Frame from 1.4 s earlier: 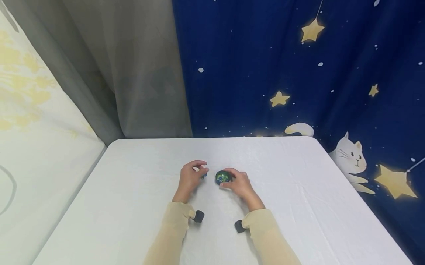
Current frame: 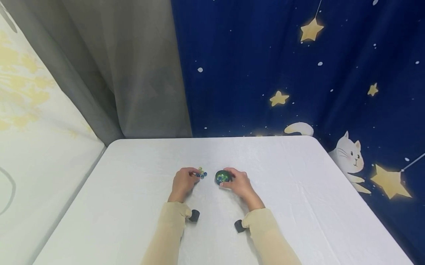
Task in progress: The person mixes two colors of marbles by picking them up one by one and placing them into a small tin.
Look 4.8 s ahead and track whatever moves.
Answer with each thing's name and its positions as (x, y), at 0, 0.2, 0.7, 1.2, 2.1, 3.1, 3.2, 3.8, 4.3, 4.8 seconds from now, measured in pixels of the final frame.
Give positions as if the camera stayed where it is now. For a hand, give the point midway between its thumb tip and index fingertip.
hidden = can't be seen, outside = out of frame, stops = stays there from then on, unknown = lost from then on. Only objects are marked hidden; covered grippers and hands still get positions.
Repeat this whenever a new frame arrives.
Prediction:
blue marble: (198, 175) (198, 174) (198, 175) (198, 175) (200, 171) (209, 169) (210, 168) (213, 168) (216, 170) (220, 169)
left hand: (195, 176) (195, 175) (195, 175) (194, 175) (197, 172) (204, 170) (205, 169) (209, 168) (212, 170) (216, 169)

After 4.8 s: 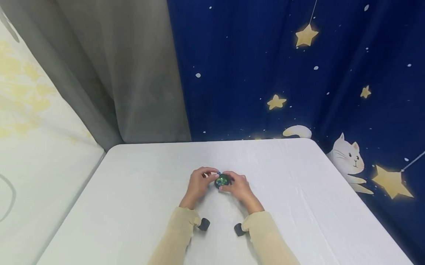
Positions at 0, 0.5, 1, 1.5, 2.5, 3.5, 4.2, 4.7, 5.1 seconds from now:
blue marble: (201, 181) (201, 181) (201, 181) (201, 181) hidden hidden hidden (205, 174) (207, 173)
left hand: (214, 174) (214, 175) (205, 173) (198, 176) (199, 182) (199, 184) (201, 180) (202, 175) (203, 174)

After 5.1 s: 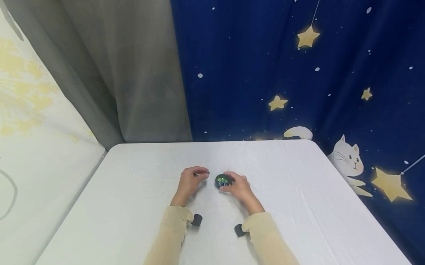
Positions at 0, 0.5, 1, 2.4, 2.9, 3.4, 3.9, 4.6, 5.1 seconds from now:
left hand: (204, 173) (208, 173) (211, 171) (202, 170) (196, 173) (196, 177) (196, 179) (195, 179) (193, 181)

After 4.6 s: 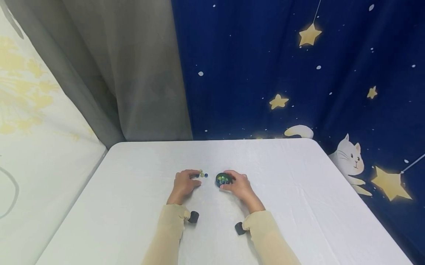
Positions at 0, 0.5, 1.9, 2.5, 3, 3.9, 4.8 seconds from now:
blue marble: (197, 176) (198, 179) (209, 172) (213, 172) (217, 171) hidden hidden
left hand: (196, 178) (195, 180) (204, 172) (209, 172) (212, 172) (205, 172) (202, 177)

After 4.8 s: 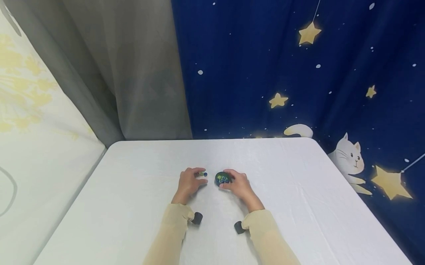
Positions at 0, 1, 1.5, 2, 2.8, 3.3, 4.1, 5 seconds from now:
yellow marble: (201, 174) (200, 175) (199, 175) (200, 173) (206, 171) (213, 167) (217, 167) hidden
left hand: (202, 176) (198, 176) (196, 176) (196, 175) (203, 172) (209, 167) (213, 168) (206, 168)

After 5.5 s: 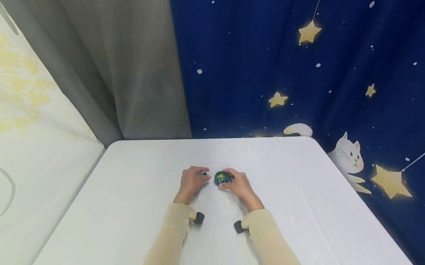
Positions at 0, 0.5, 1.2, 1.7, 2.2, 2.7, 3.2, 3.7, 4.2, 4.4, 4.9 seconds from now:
blue marble: (205, 174) (205, 174) (204, 175) (205, 174) (204, 171) (205, 169) (208, 167) (211, 167) (215, 167) (216, 167) (219, 169)
left hand: (205, 174) (205, 177) (205, 178) (205, 175) (202, 172) (201, 170) (205, 167) (208, 167) (212, 168) (213, 167) (215, 169)

